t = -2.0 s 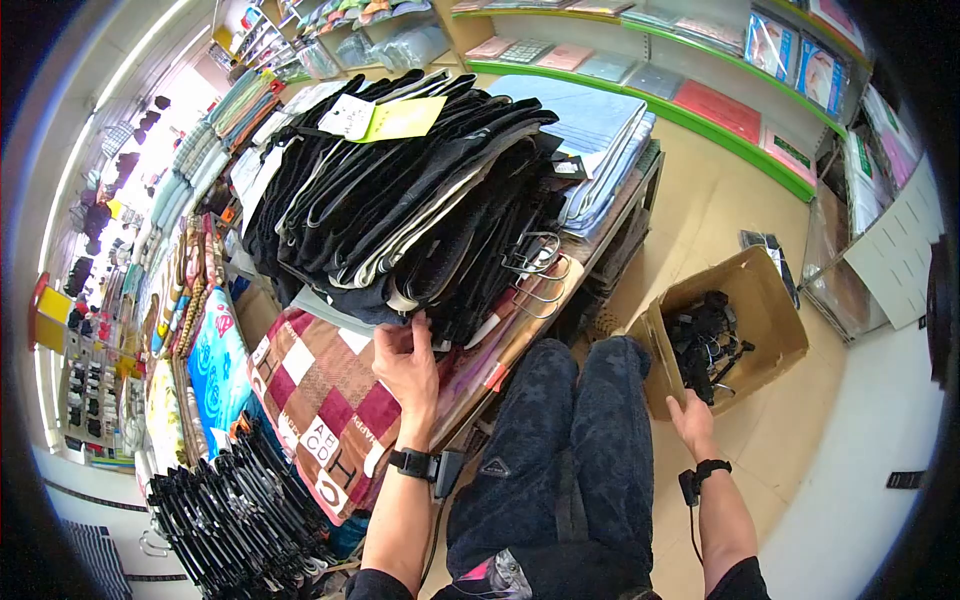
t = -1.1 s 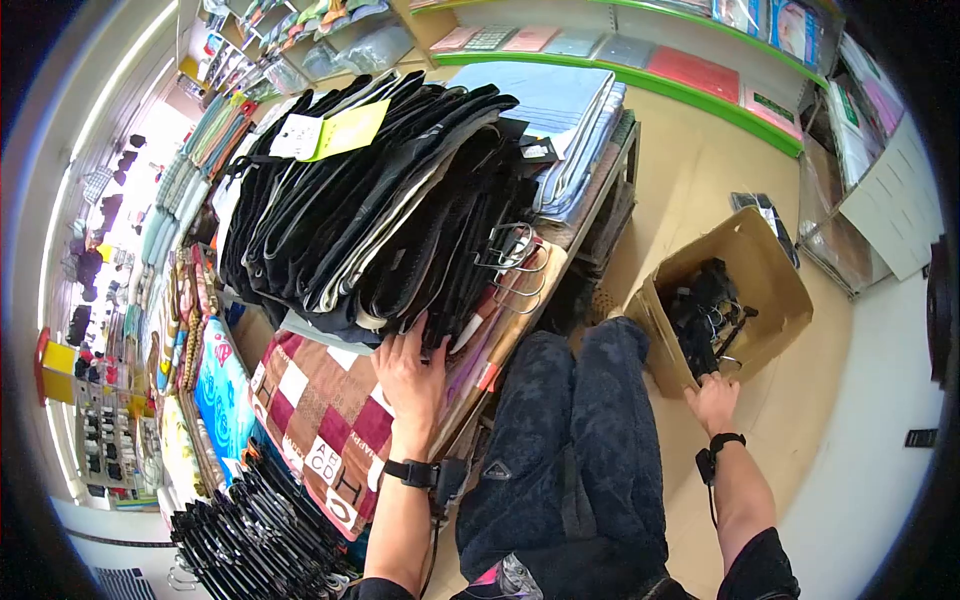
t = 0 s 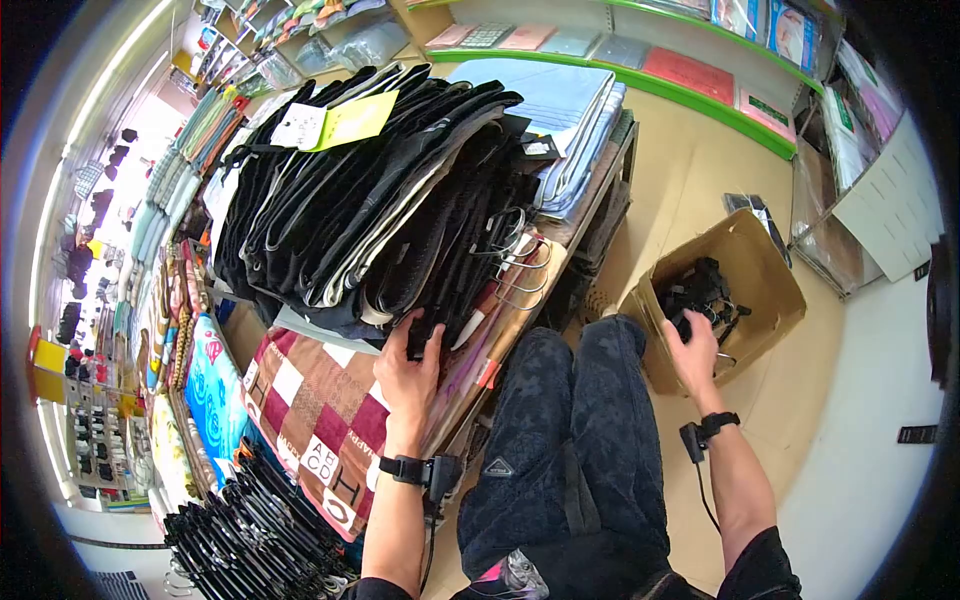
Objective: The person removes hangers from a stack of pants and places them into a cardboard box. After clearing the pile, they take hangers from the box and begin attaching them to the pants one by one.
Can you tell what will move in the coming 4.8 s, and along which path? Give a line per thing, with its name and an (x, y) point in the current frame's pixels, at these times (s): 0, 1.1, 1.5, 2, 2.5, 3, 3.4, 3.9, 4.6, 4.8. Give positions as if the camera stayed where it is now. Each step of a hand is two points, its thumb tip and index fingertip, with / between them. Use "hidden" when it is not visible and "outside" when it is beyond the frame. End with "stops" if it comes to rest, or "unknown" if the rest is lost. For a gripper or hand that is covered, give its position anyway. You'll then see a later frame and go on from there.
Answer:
left hand: (438, 329)/(415, 313) (438, 332)/(417, 317) (438, 332)/(416, 317) (440, 332)/(415, 316) (437, 332)/(414, 316) (435, 333)/(414, 320) (431, 326)/(413, 330) (431, 327)/(417, 341) (435, 337)/(419, 332) (436, 334)/(418, 328)
right hand: (669, 325)/(688, 312) (518, 226)/(515, 203) (507, 244)/(518, 200) (501, 256)/(530, 201) (510, 224)/(528, 215) (520, 214)/(518, 235) (531, 225)/(528, 231) (523, 202)/(523, 191) (509, 189)/(507, 175) (513, 189)/(503, 172)

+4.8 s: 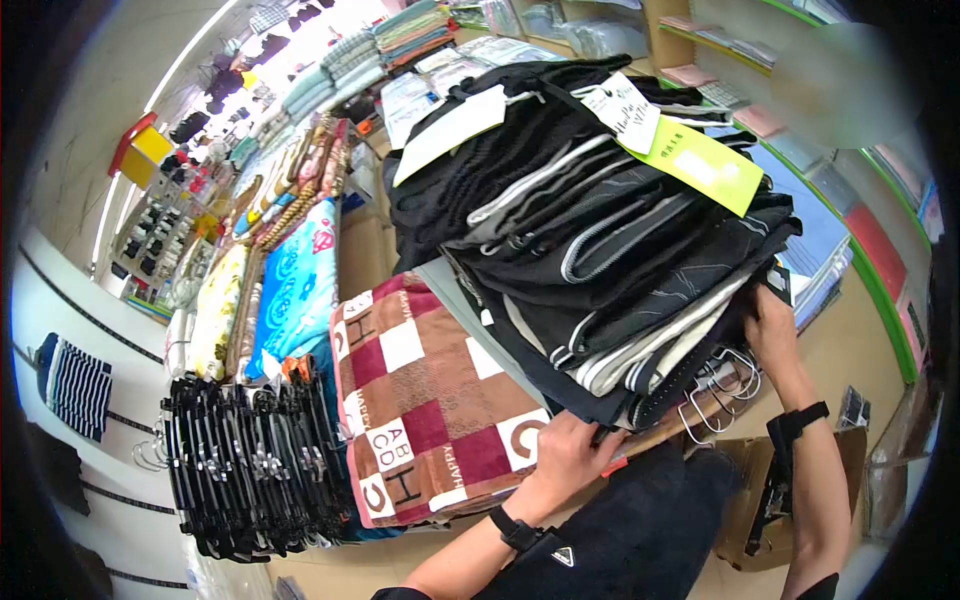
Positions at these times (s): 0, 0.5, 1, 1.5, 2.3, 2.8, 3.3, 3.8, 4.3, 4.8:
bunch of black clip hangers: (701, 372) (701, 372) (697, 370) (703, 367) (725, 368) (723, 364) (725, 364) (726, 371) (728, 372) (723, 393)
left hand: (619, 428)/(608, 413) (617, 429)/(607, 418) (627, 422)/(618, 414) (667, 434)/(647, 405) (715, 439)/(698, 404) (694, 445)/(679, 399) (692, 447)/(679, 400) (686, 453)/(675, 407) (679, 459)/(668, 412) (665, 472)/(654, 432)
right hand: (751, 317)/(754, 296) (747, 317)/(752, 297) (753, 316)/(753, 294) (748, 329)/(751, 298) (747, 308)/(743, 288) (745, 310)/(747, 304) (748, 306)/(750, 301) (753, 316)/(758, 319) (755, 312)/(759, 315) (775, 326)/(782, 314)

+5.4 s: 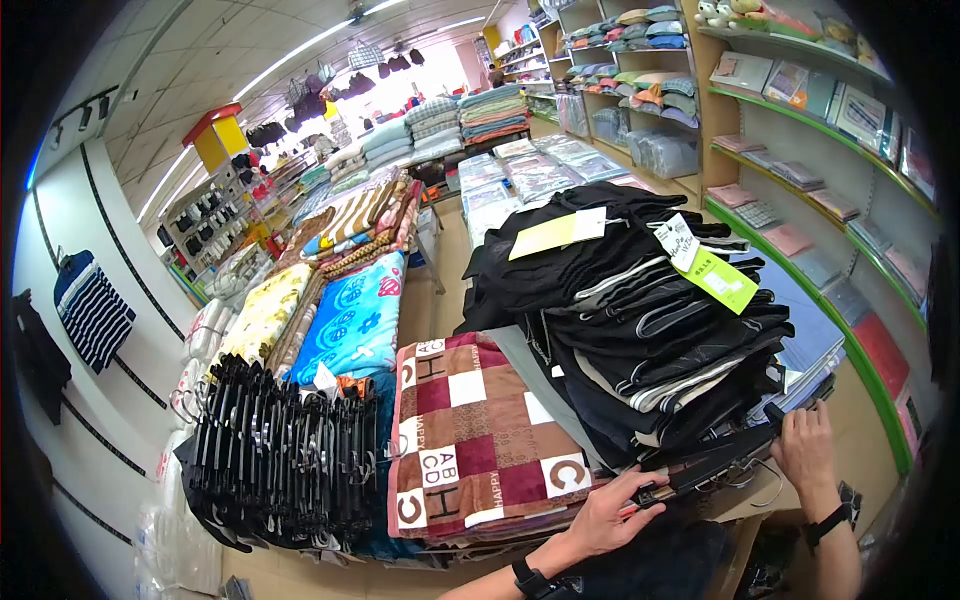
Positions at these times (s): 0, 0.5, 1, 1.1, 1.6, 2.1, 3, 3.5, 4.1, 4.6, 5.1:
bunch of black clip hangers: (725, 457) (718, 471) (713, 472) (711, 474) (707, 479) (703, 487) (702, 488) (702, 489) (697, 512) (676, 552) (682, 559)
left hand: (658, 506)/(661, 474) (651, 506)/(655, 479) (645, 507)/(655, 482) (650, 502)/(659, 476) (634, 491)/(646, 466) (635, 486)/(649, 460) (631, 479)/(645, 456) (633, 480)/(637, 468) (625, 515)/(633, 495) (595, 579)/(602, 552) (600, 598)/(608, 570)
right hand: (780, 441)/(792, 423) (774, 469)/(788, 442) (766, 468)/(779, 440) (763, 474)/(776, 446) (758, 487)/(773, 463) (751, 504)/(768, 481) (748, 504)/(762, 481) (751, 509)/(766, 483) (748, 526)/(765, 500) (746, 539)/(757, 507) (778, 512)/(770, 511)

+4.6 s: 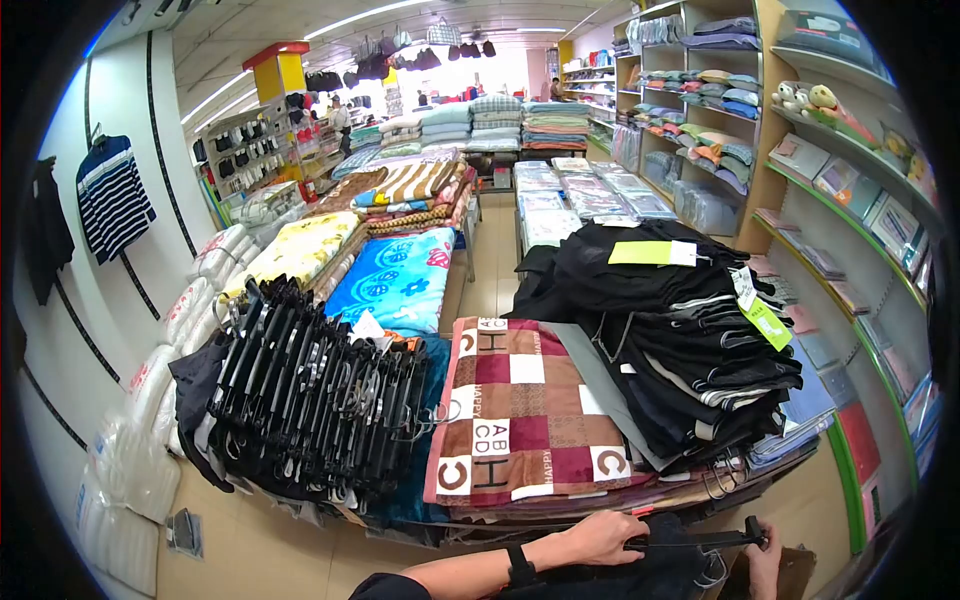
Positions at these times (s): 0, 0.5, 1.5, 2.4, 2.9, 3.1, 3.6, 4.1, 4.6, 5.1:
bunch of black clip hangers: (698, 541) (704, 546) (722, 534) (721, 537) (719, 544) (714, 548) (723, 541) (726, 545) (724, 522) (724, 531)
left hand: (636, 556)/(642, 533) (650, 568)/(648, 548) (689, 553)/(691, 531) (684, 553)/(685, 544) (692, 553)/(688, 534) (697, 558)/(689, 544) (700, 573)/(697, 548) (707, 589)/(708, 550) (695, 582)/(694, 531) (691, 536)/(699, 509)
right hand: (748, 541)/(759, 516) (777, 520)/(768, 521) (776, 517)/(768, 512) (766, 519)/(757, 518) (764, 523)/(756, 529) (753, 521)/(740, 521) (759, 520)/(744, 517) (766, 526)/(746, 520) (710, 537)/(696, 531) (715, 547)/(703, 546)

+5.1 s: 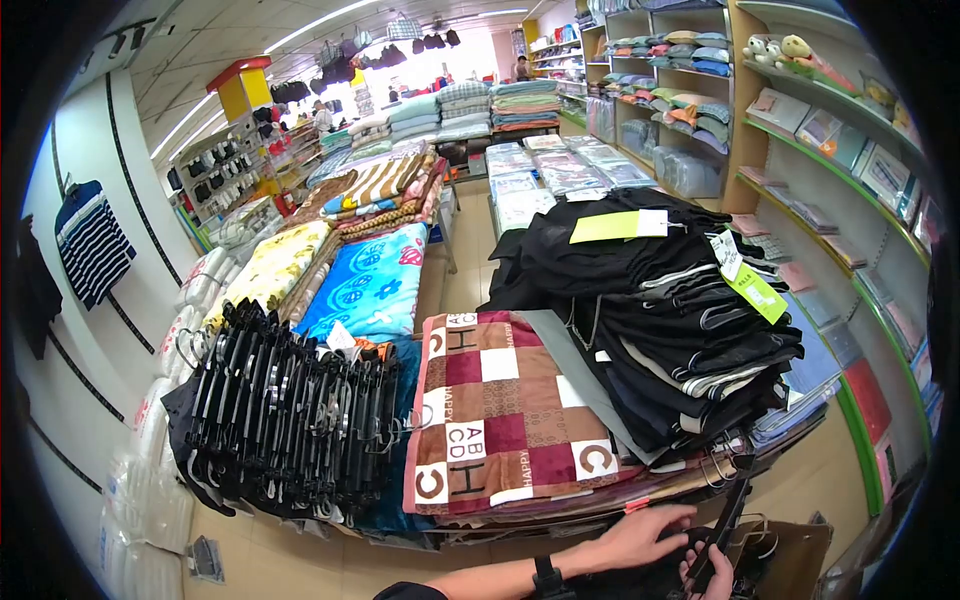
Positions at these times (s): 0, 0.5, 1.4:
bunch of black clip hangers: (725, 525) (771, 525) (751, 573)
left hand: (683, 539)/(692, 507) (660, 495)/(677, 464) (666, 478)/(687, 449)
right hand: (715, 543)/(703, 541) (764, 541)/(752, 533) (753, 577)/(749, 578)

